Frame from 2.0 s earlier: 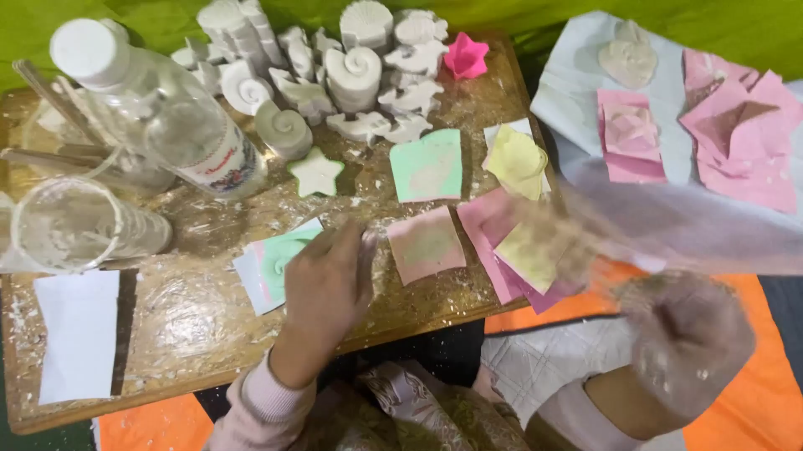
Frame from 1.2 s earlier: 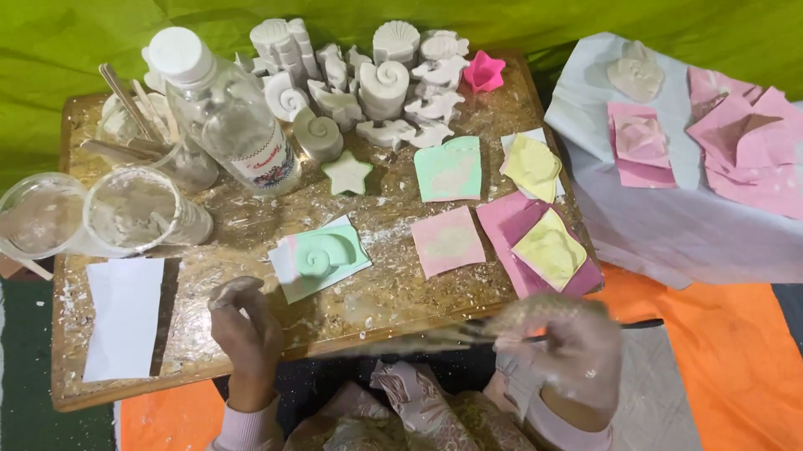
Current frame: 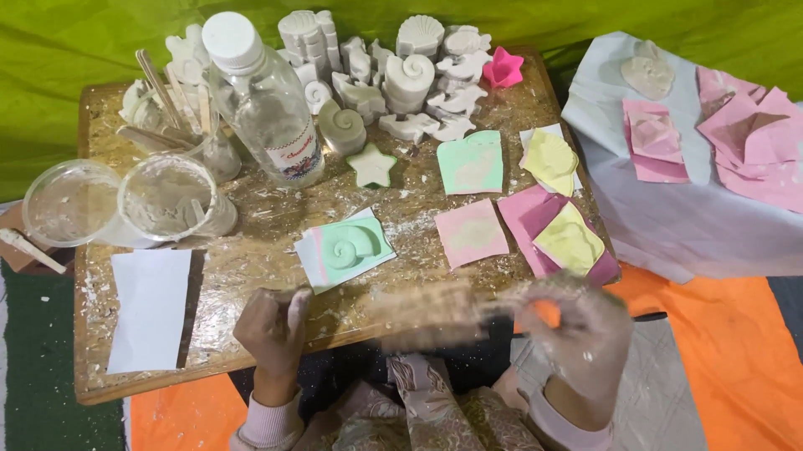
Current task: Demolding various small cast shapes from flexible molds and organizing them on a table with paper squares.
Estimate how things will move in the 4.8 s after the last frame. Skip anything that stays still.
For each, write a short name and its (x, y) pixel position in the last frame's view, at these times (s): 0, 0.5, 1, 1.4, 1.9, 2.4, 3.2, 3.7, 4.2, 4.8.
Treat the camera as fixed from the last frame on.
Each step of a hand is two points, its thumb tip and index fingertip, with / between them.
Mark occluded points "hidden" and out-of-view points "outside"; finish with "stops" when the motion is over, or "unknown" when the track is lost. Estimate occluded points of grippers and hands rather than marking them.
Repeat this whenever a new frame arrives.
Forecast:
woven popsicle-stick fan: (429, 316) (366, 324) (351, 309) (439, 345) (440, 362) (509, 328) (408, 340) (415, 345) (433, 306) (409, 286)
left hand: (304, 287)/(299, 305) (320, 316)/(317, 293) (317, 314)/(316, 310) (275, 304)/(275, 289) (268, 300)/(265, 286) (268, 297)/(266, 285) (315, 276)/(299, 262) (309, 308)/(315, 273) (383, 310)/(389, 315) (369, 292)/(374, 296)
right hand: (511, 304)/(525, 292) (440, 329)/(449, 311) (433, 318)/(426, 300) (533, 300)/(543, 297) (535, 327)/(547, 297) (630, 334)/(680, 303) (493, 350)/(499, 340) (490, 317)/(491, 306) (497, 290)/(494, 268) (655, 139)/(688, 124)

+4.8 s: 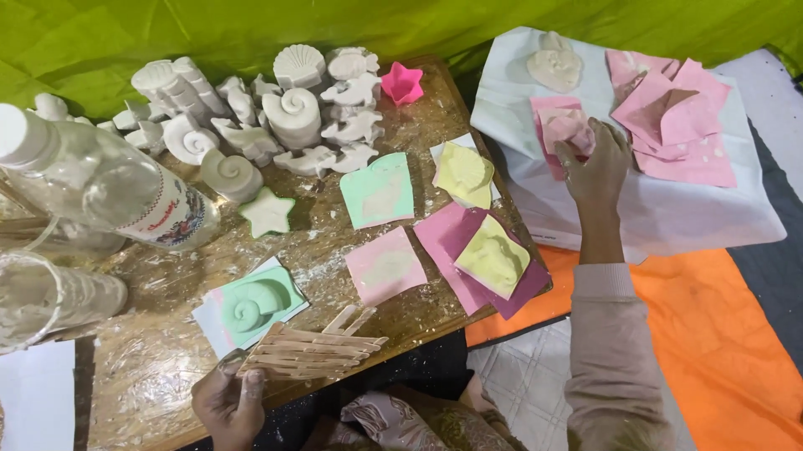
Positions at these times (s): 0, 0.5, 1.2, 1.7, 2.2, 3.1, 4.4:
woven popsicle-stick fan: (307, 351) (309, 350) (313, 350) (313, 351) (310, 347) (134, 415) (122, 397)
pink starfish mold: (567, 129) (564, 125) (591, 122) (591, 122) (563, 127) (522, 172) (262, 376)
dark pink paper square: (550, 132) (550, 132) (584, 138) (581, 139) (549, 123) (512, 193) (213, 399)
left hand: (254, 371)/(269, 370) (254, 370)/(257, 361) (258, 370)/(256, 359) (257, 371)/(260, 359) (251, 368)/(263, 363) outside (231, 430)/(227, 425)
right hand: (560, 143)/(590, 124) (569, 135)/(586, 118) (600, 119)/(601, 107) (609, 118)/(607, 103) (548, 169)/(573, 133) (557, 214)/(556, 185) (271, 393)/(265, 367)

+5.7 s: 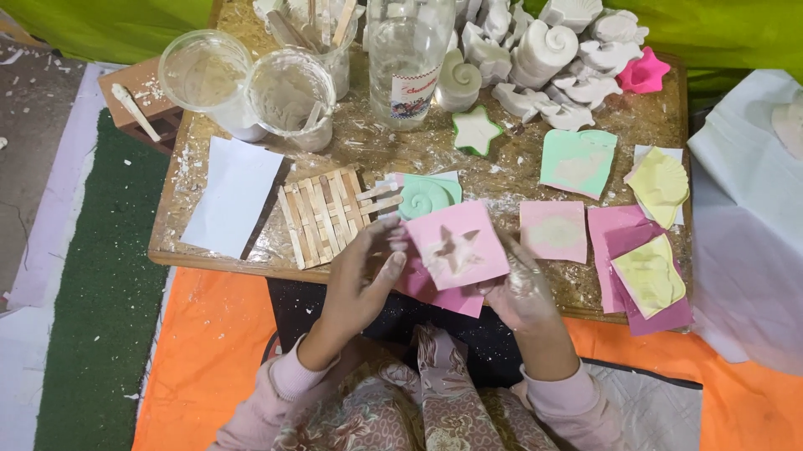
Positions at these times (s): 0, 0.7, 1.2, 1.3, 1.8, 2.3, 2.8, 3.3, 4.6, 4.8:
pink starfish mold: (457, 246) (430, 241) (430, 237) (431, 237) (430, 242) (432, 249) (426, 250) (430, 248) (375, 233) (304, 221)
left hand: (399, 259)/(398, 230) (399, 244)/(402, 247) (394, 240)/(400, 248) (393, 240)/(401, 247) (392, 249)/(391, 252) (398, 248)/(419, 242) (390, 253)/(406, 232) (397, 249)/(392, 260) (350, 239)/(366, 224) (275, 227)/(308, 211)
right hand: (503, 241)/(478, 227) (460, 240)/(461, 247) (469, 230)/(466, 235) (470, 231)/(461, 232) (472, 242)/(461, 227) (470, 242)/(459, 225) (466, 241)/(454, 229) (470, 232)/(470, 234) (428, 215)/(417, 194) (356, 150)/(357, 123)

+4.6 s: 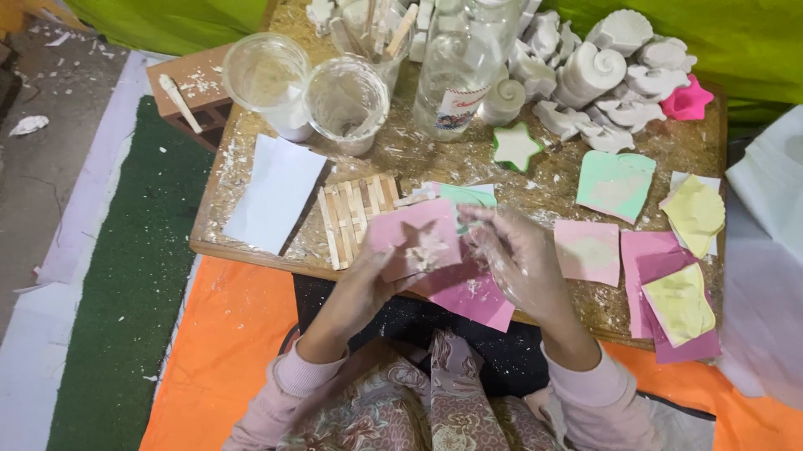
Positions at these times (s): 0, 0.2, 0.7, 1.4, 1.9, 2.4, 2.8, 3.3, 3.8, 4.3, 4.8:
pink starfish mold: (415, 239) (347, 223) (295, 183) (312, 171) (318, 180) (316, 184) (324, 191) (319, 188) (301, 116) (327, 55) (359, 39)
plaster-smeared clear plastic cup: (348, 104) (348, 104) (362, 115) (377, 117) stops
wooden popsicle stick: hidden hidden hidden hidden hidden hidden hidden outside (373, 76) (385, 111) (399, 82)
left hand: (392, 244)/(406, 229) (321, 226)/(349, 212) (255, 187)/(295, 173) (280, 179)/(304, 159) (285, 189)/(310, 172) (285, 196)/(310, 181) (293, 200)/(316, 186) (287, 198)/(312, 187) (248, 113)/(299, 88) (296, 69)/(339, 35) (327, 36)/(369, 16)
right hand: (475, 227)/(463, 205) (416, 159)/(416, 133) (367, 61)/(380, 81) (376, 1)/(353, 17) (347, 3)/outside outside/(376, 18) outside outside (444, 34)/(434, 54) (420, 129)/(408, 125) (438, 99)/(416, 92)

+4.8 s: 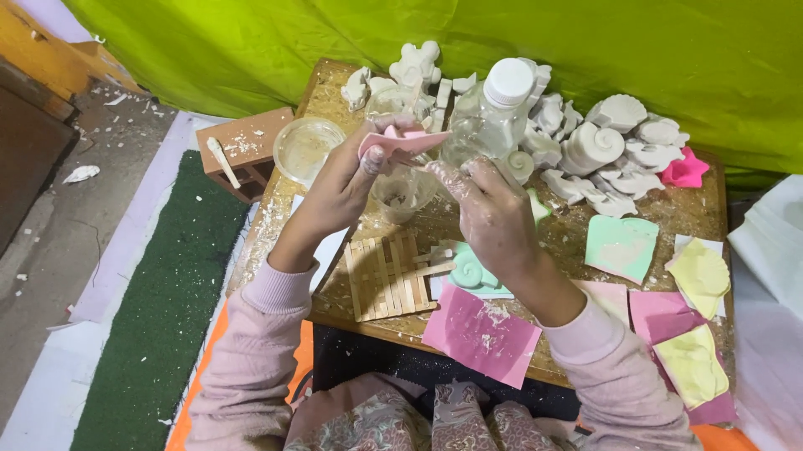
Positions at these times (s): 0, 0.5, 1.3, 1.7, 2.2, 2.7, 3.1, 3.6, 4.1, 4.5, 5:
pink starfish mold: (401, 142) (402, 142) (384, 132) (384, 124) (388, 121) (395, 123) (371, 101) (365, 108) (326, 118) (320, 136) (308, 164)
wooden popsicle stick: (429, 167) (444, 157) (416, 171) (429, 170) (442, 160) (424, 178) (437, 171) (435, 190) (422, 187) (428, 165) hidden
left hand: (378, 143)/(408, 122) (366, 147)/(400, 127) (348, 127)/(386, 114) (338, 127)/(368, 116) (342, 122)/(370, 107) (352, 133)/(379, 123) (327, 113)/(356, 97) (298, 93)/(355, 79) (254, 124)/(318, 102) (246, 138)/(307, 108) (247, 173)/(298, 139)
right hand: (462, 182)/(443, 175) (489, 180)/(471, 167) (455, 206)/(448, 196) (451, 200)/(447, 181) (463, 191)/(459, 175) (445, 200)/(437, 186) (472, 199)/(463, 182) (462, 203)/(453, 197) (457, 204)/(445, 194) (473, 194)/(472, 186) (421, 104)/(423, 123)

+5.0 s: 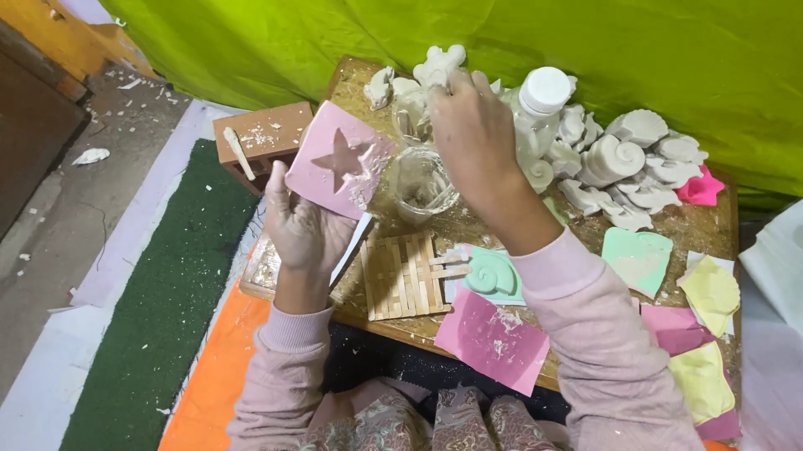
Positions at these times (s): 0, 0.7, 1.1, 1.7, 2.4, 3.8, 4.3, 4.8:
pink starfish mold: (340, 160) (508, 127) (578, 230) (491, 267) (420, 271) (567, 337) outside (709, 225)
left hand: (279, 166)/(333, 135) (304, 155)/(269, 120) (366, 230)/(342, 230) (408, 261)/(421, 251) (382, 274)/(396, 268) (507, 327)/(517, 315) (459, 295)/(467, 299) (470, 292)/(471, 287)
right hand: (453, 107)/(454, 126) (577, 103)/(564, 109) (632, 234)/(623, 241) (533, 272)/(520, 271) (468, 282)/(456, 263) (592, 344)/(586, 339) outside (754, 230)/(745, 223)

